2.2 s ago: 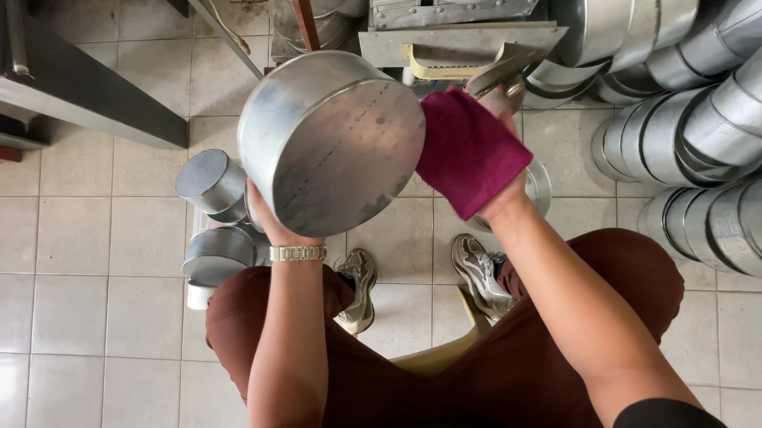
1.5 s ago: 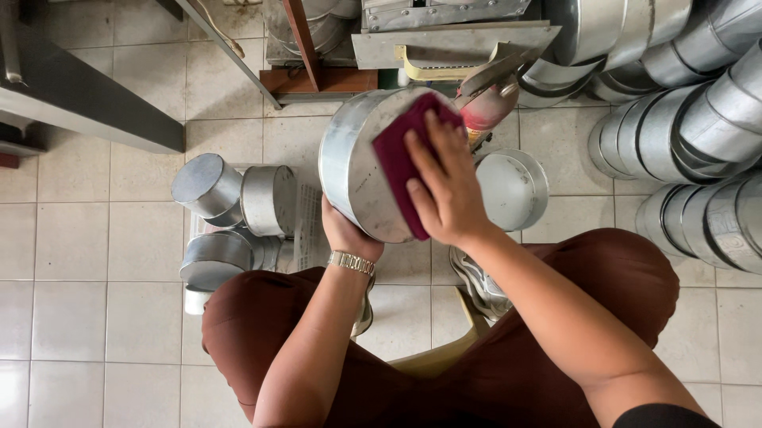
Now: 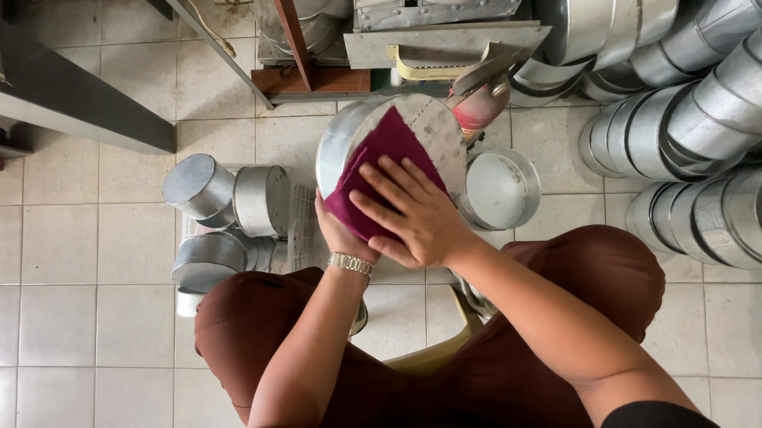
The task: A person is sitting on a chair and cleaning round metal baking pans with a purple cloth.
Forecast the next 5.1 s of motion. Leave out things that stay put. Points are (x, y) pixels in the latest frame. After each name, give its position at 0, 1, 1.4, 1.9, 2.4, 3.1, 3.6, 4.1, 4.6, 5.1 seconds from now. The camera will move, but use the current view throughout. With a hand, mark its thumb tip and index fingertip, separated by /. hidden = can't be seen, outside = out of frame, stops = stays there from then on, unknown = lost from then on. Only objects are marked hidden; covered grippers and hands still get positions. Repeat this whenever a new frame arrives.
deep round metal baking pan: (391, 160) (400, 175) (373, 165) (395, 158) (391, 188) (406, 157) (368, 145) (427, 165) (437, 180) (441, 188)
purple cloth: (379, 172) (450, 132) (445, 194) (484, 179) (472, 180) (414, 200) (517, 128) (417, 165) stops
left hand: (325, 182)/(355, 162) (327, 175)/(362, 169) (314, 183)/(340, 163) (294, 156)/(332, 143) (315, 161)/(318, 185) (360, 159)/(340, 154) (355, 173)/(297, 152) (398, 182)/(348, 148) (412, 195)/(370, 148) (407, 198)/(374, 153)
right hand: (372, 236)/(355, 185) (453, 133)/(459, 95) (451, 145)/(421, 141) (461, 114)/(423, 113) (449, 137)/(444, 150) (416, 200)/(438, 202) (540, 83)/(492, 83) (423, 149)/(427, 126) (422, 189)/(422, 158) (421, 195)/(407, 166)

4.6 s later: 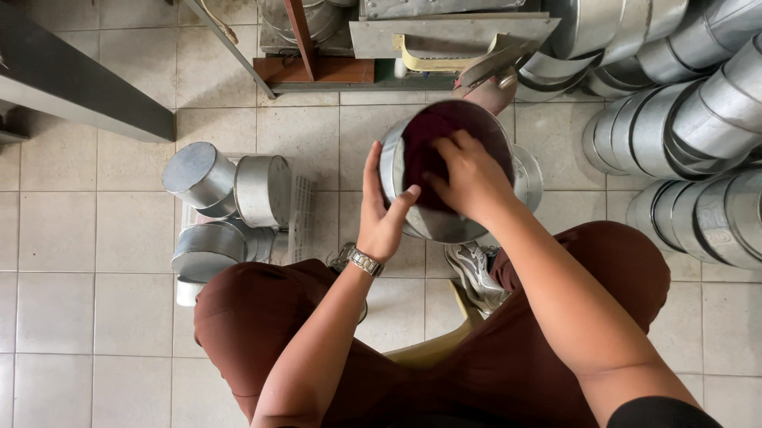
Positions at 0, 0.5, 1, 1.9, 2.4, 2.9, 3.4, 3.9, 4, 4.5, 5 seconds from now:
deep round metal baking pan: (445, 170) (449, 178) (442, 173) (424, 162) (400, 149) (391, 147) (414, 147) (434, 156) (426, 150) (419, 136) (407, 137)
purple cloth: (431, 149) (428, 153) (409, 174) (415, 216) (398, 198) (387, 193) (396, 201) (398, 186) (399, 187) (393, 180) (413, 176)
left hand: (420, 184)/(377, 136) (414, 188)/(381, 141) (406, 184)/(373, 140) (419, 198)/(372, 137) (383, 180)/(337, 116) (380, 173)/(333, 115) (378, 172)/(329, 122) (371, 161)/(361, 149) (373, 161)/(364, 152) (392, 167)/(357, 147) (374, 149)/(340, 136)
right hand: (428, 180)/(428, 148) (428, 186)/(413, 156) (418, 211)/(395, 201) (404, 209)/(409, 225) (399, 216)/(397, 218) (383, 221)/(372, 215) (385, 230)/(375, 210) (396, 228)/(373, 191) (406, 219)/(377, 194) (405, 222)/(380, 196) (403, 206)/(388, 194)

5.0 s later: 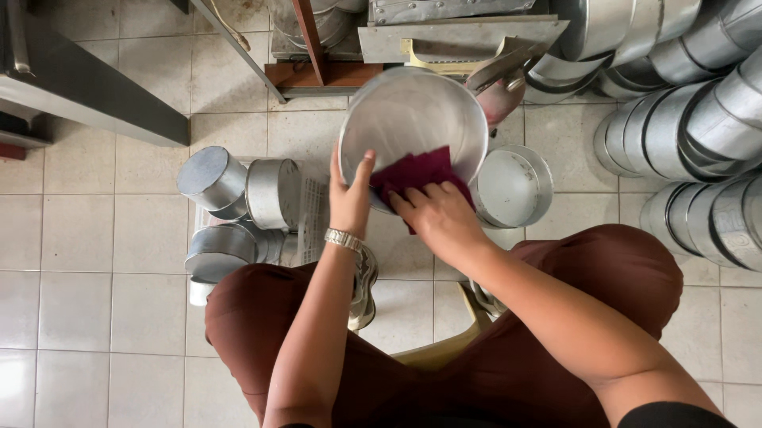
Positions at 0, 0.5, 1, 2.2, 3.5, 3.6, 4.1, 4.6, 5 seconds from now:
deep round metal baking pan: (413, 140) (421, 137) (408, 141) (402, 210) (258, 259) (259, 256) (255, 250) stops
purple cloth: (419, 178) (422, 175) (416, 175) (534, 181) (484, 160) (485, 160) (478, 159) (561, 118) (602, 124)
left hand: (380, 152)/(347, 140) (360, 157)/(355, 145) (352, 151)/(339, 146) (451, 284)/(411, 199) (249, 261)/(234, 271) (252, 259)/(236, 268) (253, 259)/(223, 257) (358, 183)/(356, 170) (468, 216)/(469, 200)
right hand: (409, 208)/(394, 196) (406, 209)/(394, 192) (405, 201)/(390, 188) (503, 199)/(508, 171) (497, 145)/(485, 124) (496, 145)/(484, 124) (504, 147)/(494, 121) (600, 94)/(580, 73) (626, 103)/(638, 85)

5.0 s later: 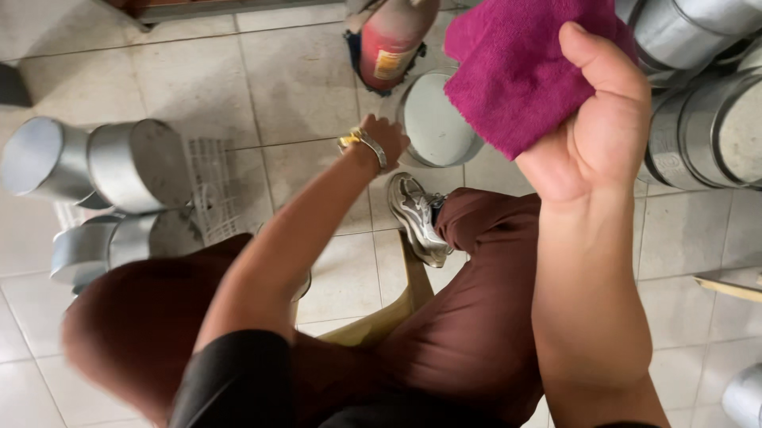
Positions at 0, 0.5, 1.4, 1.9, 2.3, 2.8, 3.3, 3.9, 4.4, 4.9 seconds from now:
purple cloth: (530, 69) (535, 18) outside (282, 136) (272, 155) (327, 123) (318, 106) (246, 171) (285, 164) (270, 159)
shallow round metal baking pan: (441, 119) (434, 125) (371, 158) (248, 164) (253, 179) (254, 154) (282, 154) (293, 155) (305, 146) (287, 131)
left hand: (400, 167)/(401, 146) (411, 169)/(415, 159) (371, 179)/(365, 166) (212, 180)/(243, 185) (192, 186)/(249, 201) (165, 151)/(199, 150) (167, 158)/(224, 164) (167, 152)/(232, 164) (173, 157)/(233, 149) (148, 171)/(212, 144)
right hand: (561, 36)/(579, 4) (555, 5)/outside outside (271, 153)/(259, 114) (280, 176)/(254, 141) (321, 106)/(341, 100) (298, 159)/(294, 108) (286, 248)/(238, 153) (282, 190)/(271, 131) (300, 155)/(298, 116)

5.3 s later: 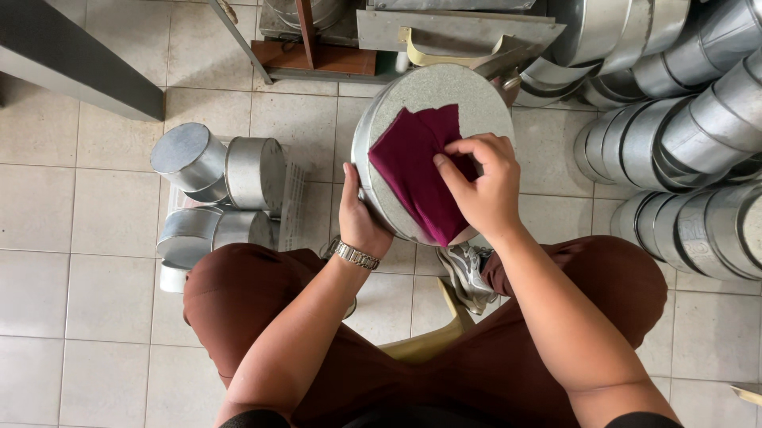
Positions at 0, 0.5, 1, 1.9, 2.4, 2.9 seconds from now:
purple cloth: (420, 169) (433, 178) (433, 178) (464, 167) (439, 158) (447, 129)
shallow round metal baking pan: (433, 155) (443, 167) (440, 166) (433, 159) (440, 154) (438, 160)
left hand: (344, 152)/(383, 151) (361, 161)/(397, 165) (359, 160)/(395, 163) (351, 160)/(386, 156) (349, 154)/(390, 148) (357, 160)/(391, 157)
right hand: (438, 156)/(447, 148) (436, 151)/(444, 146) (431, 155)/(443, 157) (471, 141)/(471, 127) (456, 172)/(433, 170) (443, 169)/(442, 128)

